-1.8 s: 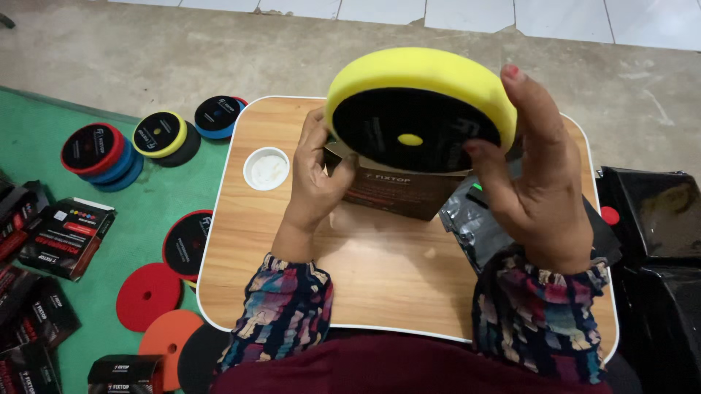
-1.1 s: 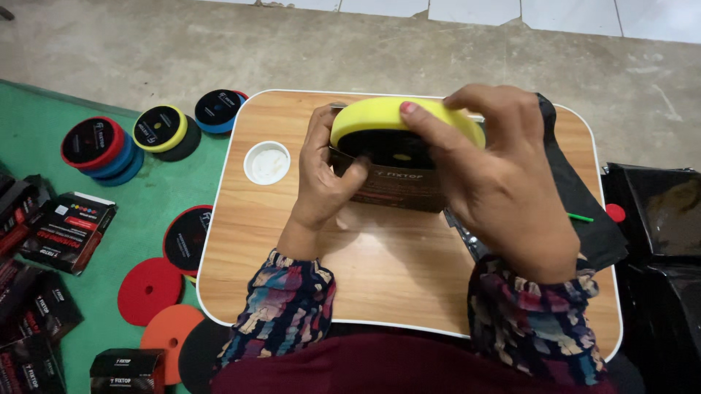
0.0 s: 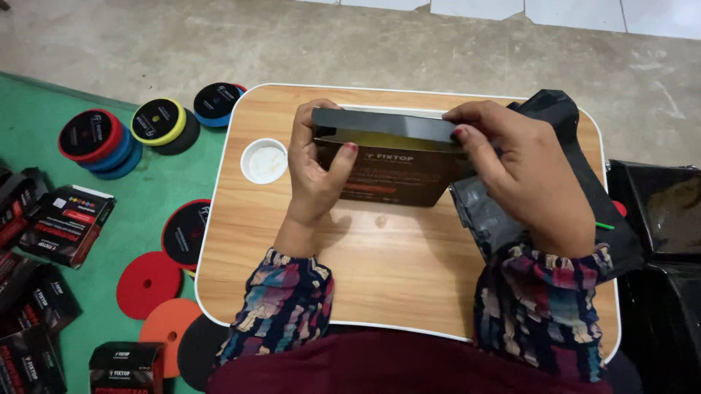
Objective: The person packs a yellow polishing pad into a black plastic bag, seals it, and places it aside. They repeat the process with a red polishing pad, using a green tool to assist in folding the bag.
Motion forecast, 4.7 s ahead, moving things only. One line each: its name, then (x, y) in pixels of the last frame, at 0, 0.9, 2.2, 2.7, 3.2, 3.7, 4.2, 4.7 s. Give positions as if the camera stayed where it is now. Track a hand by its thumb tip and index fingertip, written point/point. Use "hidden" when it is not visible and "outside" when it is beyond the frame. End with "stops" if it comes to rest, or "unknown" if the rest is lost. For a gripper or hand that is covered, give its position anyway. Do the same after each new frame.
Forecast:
black Fixtop polishing pad box: (390, 164) (384, 162) (390, 161) (384, 150) (367, 192) (372, 191) (387, 232) (387, 232)
black plastic bag: (580, 181) (580, 181) (580, 181) (580, 181) (580, 181) (580, 181) (530, 203) (533, 198)
thin green tool: (602, 225) (602, 225) (602, 225) (602, 225) (602, 225) (602, 225) (568, 146) (627, 193)
left hand: (349, 143)/(335, 115) (331, 133)/(329, 121) (354, 137)/(330, 139) (346, 130)/(316, 92) (366, 151)/(363, 124) (370, 159)/(359, 116) (465, 150)/(457, 128) (482, 134)/(469, 127)
right hand: (464, 128)/(449, 120) (447, 131)/(439, 125) (450, 142)/(441, 151) (443, 117)/(437, 112) (372, 150)/(369, 129) (428, 144)/(429, 131) (528, 145)/(535, 130) (510, 149)/(523, 135)

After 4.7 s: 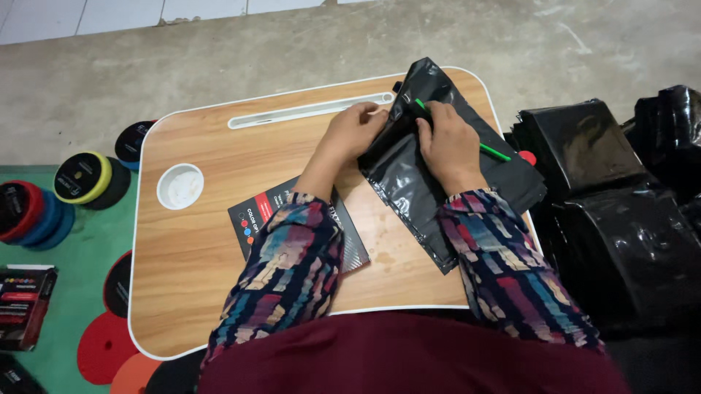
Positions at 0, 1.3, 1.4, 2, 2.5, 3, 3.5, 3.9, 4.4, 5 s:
black plastic bag: (422, 170) (411, 152) (410, 149) (398, 134) (401, 136) (390, 166) (374, 194) (323, 158) (257, 153) (185, 196)
thin green tool: (484, 147) (493, 139) (495, 139) (497, 140) (521, 159) (397, 185) stops
left hand: (387, 114)/(378, 109) (359, 111)/(335, 89) (348, 104)/(329, 77) (323, 96)/(289, 74) (312, 82)/(307, 63) (281, 92)/(267, 88) (278, 98)/(266, 106) (240, 81)/(233, 76) (198, 108)/(175, 122) (138, 172)/(130, 146)
right hand: (418, 122)/(427, 105) (419, 129)/(430, 111) (419, 129)/(430, 111) (420, 133)/(428, 115) (437, 130)/(452, 128) (449, 108)/(458, 106) (381, 78)/(359, 56) (347, 57)/(346, 5) outside/(362, 2) (285, 299)/(276, 260)

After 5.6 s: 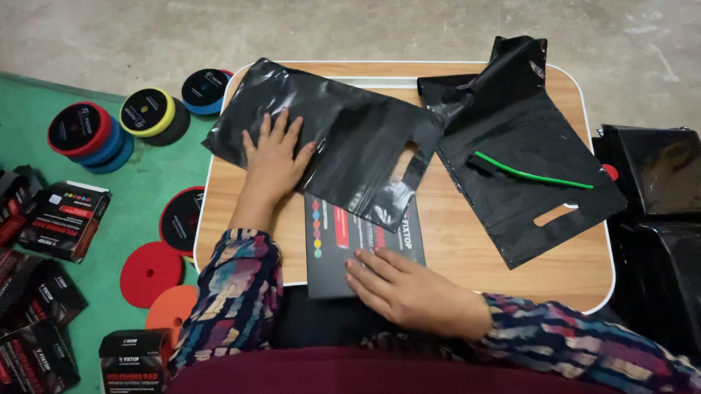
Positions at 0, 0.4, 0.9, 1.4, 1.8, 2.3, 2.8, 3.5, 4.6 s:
black Fixtop polishing pad box: (364, 243) (460, 121) (489, 114) (490, 113) (490, 113) (490, 113) (490, 113) (490, 113) (413, 152)
black plastic bag: (326, 140) (295, 144) (297, 134) (303, 125) (300, 121) (297, 121) (297, 115) (300, 105) (298, 100)
left hand: (312, 145)/(300, 118) (295, 148)/(290, 111) (363, 166)/(363, 144) (364, 160)/(355, 149) (355, 154)/(349, 153) (350, 143)/(347, 138) (348, 148)/(325, 117) (338, 146)/(344, 131) (349, 149)/(357, 121)
right hand: (374, 295)/(349, 278) (549, 132)/(534, 93) (546, 110)/(545, 90) (429, 150)/(417, 130) (375, 164)/(370, 153) (360, 170)/(355, 157) (349, 186)/(360, 157) (506, 92)/(534, 71) (443, 139)/(445, 98)

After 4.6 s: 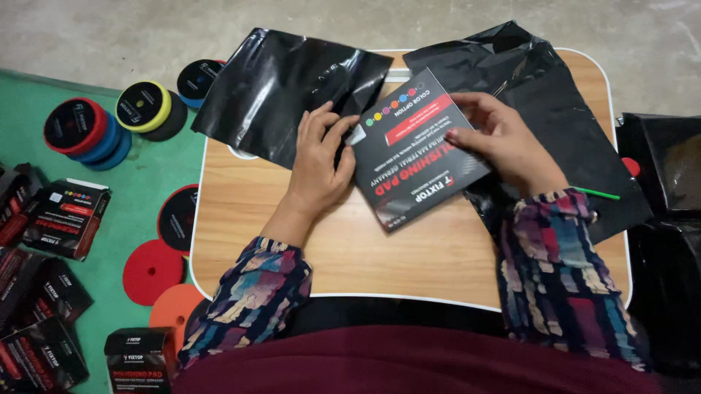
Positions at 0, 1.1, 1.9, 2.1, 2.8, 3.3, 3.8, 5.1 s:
black Fixtop polishing pad box: (416, 150) (420, 154) (439, 143) (440, 148) (418, 176) (413, 185) (407, 194) (413, 211)
black plastic bag: (291, 96) (298, 99) (298, 107) (305, 111) (305, 115) (299, 113) (300, 117) (304, 122)
left hand: (348, 147)/(356, 118) (350, 136)/(348, 105) (344, 127)/(349, 109) (358, 138)/(361, 114) (366, 132)/(368, 132) (373, 120)/(375, 115) (381, 135)/(397, 114) (378, 157)/(392, 131)
right hand: (448, 136)/(450, 92) (455, 135)/(454, 102) (476, 121)/(474, 86) (476, 125)/(473, 93) (444, 143)/(440, 117) (438, 142)/(432, 127) (432, 152)/(426, 125) (435, 165)/(414, 127)

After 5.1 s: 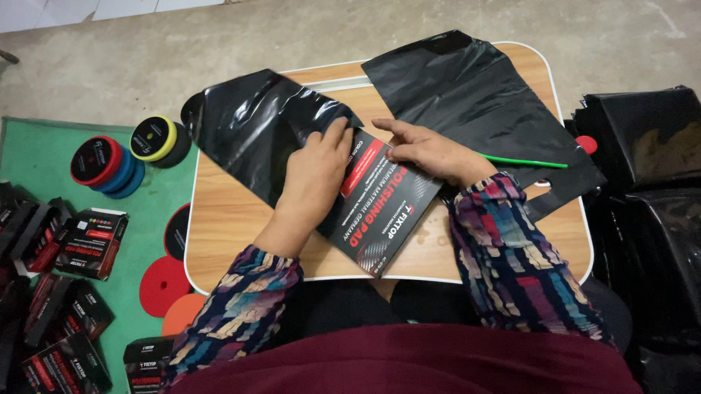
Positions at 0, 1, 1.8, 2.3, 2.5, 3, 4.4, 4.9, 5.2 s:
black Fixtop polishing pad box: (377, 202) (373, 202) (364, 210) (367, 203) (368, 208) (366, 220) (370, 226) (373, 224) (374, 222)
left hand: (341, 157)/(349, 132) (320, 179)/(337, 132) (336, 157)/(344, 137) (331, 162)/(340, 142) (329, 162)/(337, 137) (324, 154)/(331, 147) (325, 176)/(323, 166) (319, 172)/(320, 165) (321, 176)/(327, 169)
right hand: (389, 158)/(371, 126) (386, 162)/(363, 142) (376, 169)/(358, 132) (375, 163)/(350, 134) (371, 165)/(351, 138) (373, 175)/(353, 141) (378, 183)/(343, 154) (380, 172)/(354, 151) (375, 172)/(346, 136)

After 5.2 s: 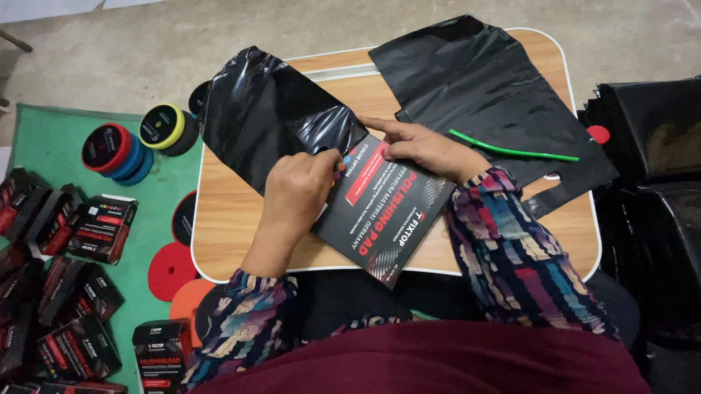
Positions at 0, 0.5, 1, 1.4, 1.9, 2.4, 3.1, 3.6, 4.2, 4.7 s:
black Fixtop polishing pad box: (382, 209) (375, 196) (368, 194) (367, 191) (365, 187) (375, 191) (372, 187) (368, 187) stops
black plastic bag: (279, 118) (277, 109) (276, 112) (274, 118) (276, 126) (268, 127) (290, 122) (288, 119) (286, 124) (283, 126)
left hand: (330, 162)/(336, 156) (294, 179)/(303, 167) (284, 203)/(283, 190) (289, 204)/(287, 192) (306, 213)/(306, 203) (329, 209)/(321, 185) (306, 211)/(293, 190) (295, 204)/(291, 200) (299, 207)/(297, 210) (293, 210)/(290, 212)
right hand: (384, 159)/(355, 123) (387, 154)/(363, 123) (383, 153)/(358, 121) (380, 151)/(356, 116) (379, 147)/(358, 111) (382, 152)/(369, 128) (387, 142)/(379, 118) (386, 142)/(378, 119) (386, 135)/(383, 115) (384, 139)/(384, 120)

